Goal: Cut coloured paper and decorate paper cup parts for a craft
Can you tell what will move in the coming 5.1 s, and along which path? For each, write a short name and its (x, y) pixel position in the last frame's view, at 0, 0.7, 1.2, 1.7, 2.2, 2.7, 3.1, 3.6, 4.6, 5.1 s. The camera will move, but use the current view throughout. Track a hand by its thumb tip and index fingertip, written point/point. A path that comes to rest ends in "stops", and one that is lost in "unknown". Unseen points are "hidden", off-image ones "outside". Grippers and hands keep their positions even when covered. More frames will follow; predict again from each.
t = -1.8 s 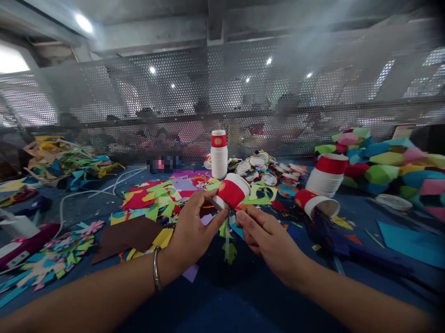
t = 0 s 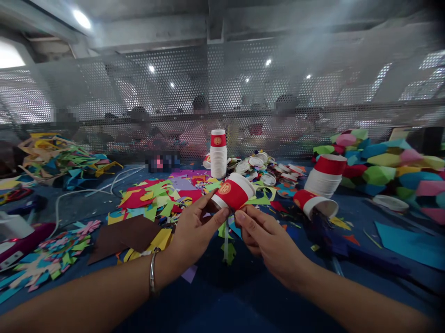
left hand: (229, 210)/(229, 195) (226, 207)/(218, 183) (224, 205)/(211, 192) (233, 217)/(220, 195) (229, 207)/(224, 198) (231, 210)/(224, 197) (231, 212)/(222, 194) (228, 207)/(228, 195) (232, 208)/(232, 193) (232, 213)/(225, 189)

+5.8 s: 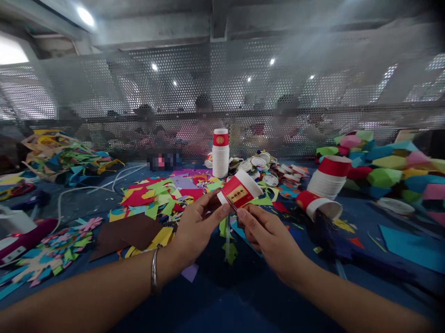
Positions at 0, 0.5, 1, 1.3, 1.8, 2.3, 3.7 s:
red and white paper cup: (240, 191) (236, 191) (235, 192) (233, 191) (234, 200) (230, 197) (227, 195)
left hand: (232, 205)/(232, 194) (234, 210)/(224, 198) (233, 212)/(222, 198) (235, 211)/(222, 198) (235, 213)/(219, 194) (237, 220)/(221, 202) (217, 202)/(224, 195)
right hand: (236, 208)/(242, 226) (237, 209)/(243, 227) (236, 210)/(243, 227) (237, 210)/(243, 227) (239, 207)/(240, 224) (237, 210)/(241, 226) (240, 203)/(242, 215)

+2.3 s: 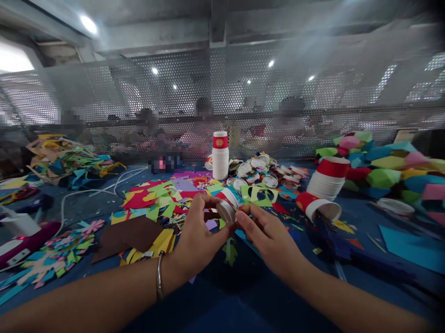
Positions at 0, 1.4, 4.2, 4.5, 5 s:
white paper cup base: (225, 211) (223, 209) (224, 212) (219, 206) (205, 195)
dark-handled scissors: (241, 217) (242, 214) hidden (284, 218) (256, 219)
left hand: (236, 221)/(221, 204) (217, 204)/(223, 196) (230, 224)/(227, 201) (226, 215)/(223, 196) (213, 193)/(208, 188)
right hand: (236, 211)/(241, 228) (239, 204)/(242, 216) unknown

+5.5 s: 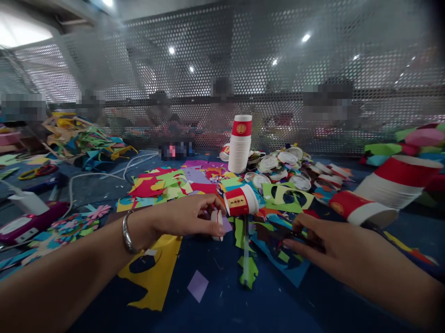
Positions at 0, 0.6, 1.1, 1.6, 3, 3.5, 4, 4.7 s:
red and white paper cup: (241, 201) (241, 201) (242, 190) (245, 190) hidden (414, 174) stops
white paper cup base: (218, 223) (225, 227) (230, 228) (232, 231) (233, 215) (230, 212) (225, 201) (231, 204)
dark-handled scissors: (292, 238) (279, 250) (279, 250) (279, 250) (279, 250) (279, 250) (283, 240) (296, 235)
left hand: (227, 232)/(227, 217) (237, 240)/(237, 205) (241, 248)/(242, 194) (242, 256)/(245, 200) (246, 230)/(243, 203) (240, 227)/(238, 197) (239, 214)/(227, 191) (243, 219)/(235, 193)
right hand: (287, 238)/(294, 230) (262, 212)/(264, 204) (256, 206)/(239, 184) (251, 208)/(234, 188) unknown

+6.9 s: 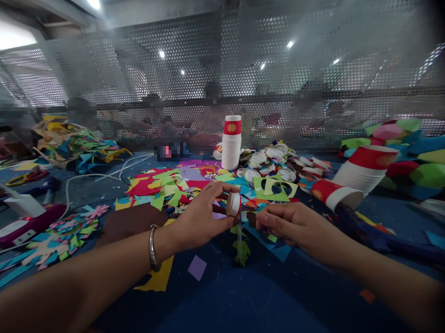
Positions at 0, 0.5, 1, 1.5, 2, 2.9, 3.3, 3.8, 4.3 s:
white paper cup base: (234, 204) (236, 207) (236, 207) (237, 208) (238, 208) (235, 229) (240, 239) (242, 240) (238, 216)
dark-handled scissors: (259, 216) (259, 218) (257, 216) (259, 216) (260, 216) (264, 212) (267, 220) (270, 220) (260, 211)
left hand: (240, 219)/(240, 194) (242, 223)/(243, 196) (244, 221)/(242, 195) (239, 223)/(245, 196) (239, 223)/(246, 196) (249, 233)/(241, 231) (257, 242)/(248, 241) (255, 240)/(250, 249) (246, 221)/(241, 225)
right hand: (256, 213)/(263, 233) (255, 214)/(266, 238) (253, 216)/(266, 238) (257, 213)/(267, 235) (259, 211)/(271, 236) (251, 220)/(264, 230) (251, 229)/(260, 234) (257, 229)/(263, 236) (259, 218)/(260, 227)

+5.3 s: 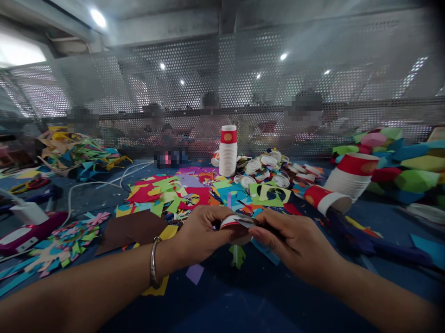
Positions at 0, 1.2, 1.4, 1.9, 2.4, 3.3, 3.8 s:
white paper cup base: (236, 227) (236, 221) (236, 222) (241, 227) (242, 228) (243, 240) (230, 219)
dark-handled scissors: (254, 223) (254, 212) (254, 212) (256, 213) (261, 211) (260, 219) (255, 221)
left hand: (245, 234)/(242, 236) (245, 215)/(235, 211) (245, 220)/(236, 217) (240, 207)/(252, 226) (242, 239)/(251, 204) (238, 235)/(252, 212) (234, 240)/(237, 207)
right hand: (252, 229)/(263, 241) (245, 218)/(246, 223) (244, 220)/(245, 222) (247, 219)/(250, 224) (248, 218)/(250, 218) (248, 227)/(252, 230) (256, 211)/(254, 219)

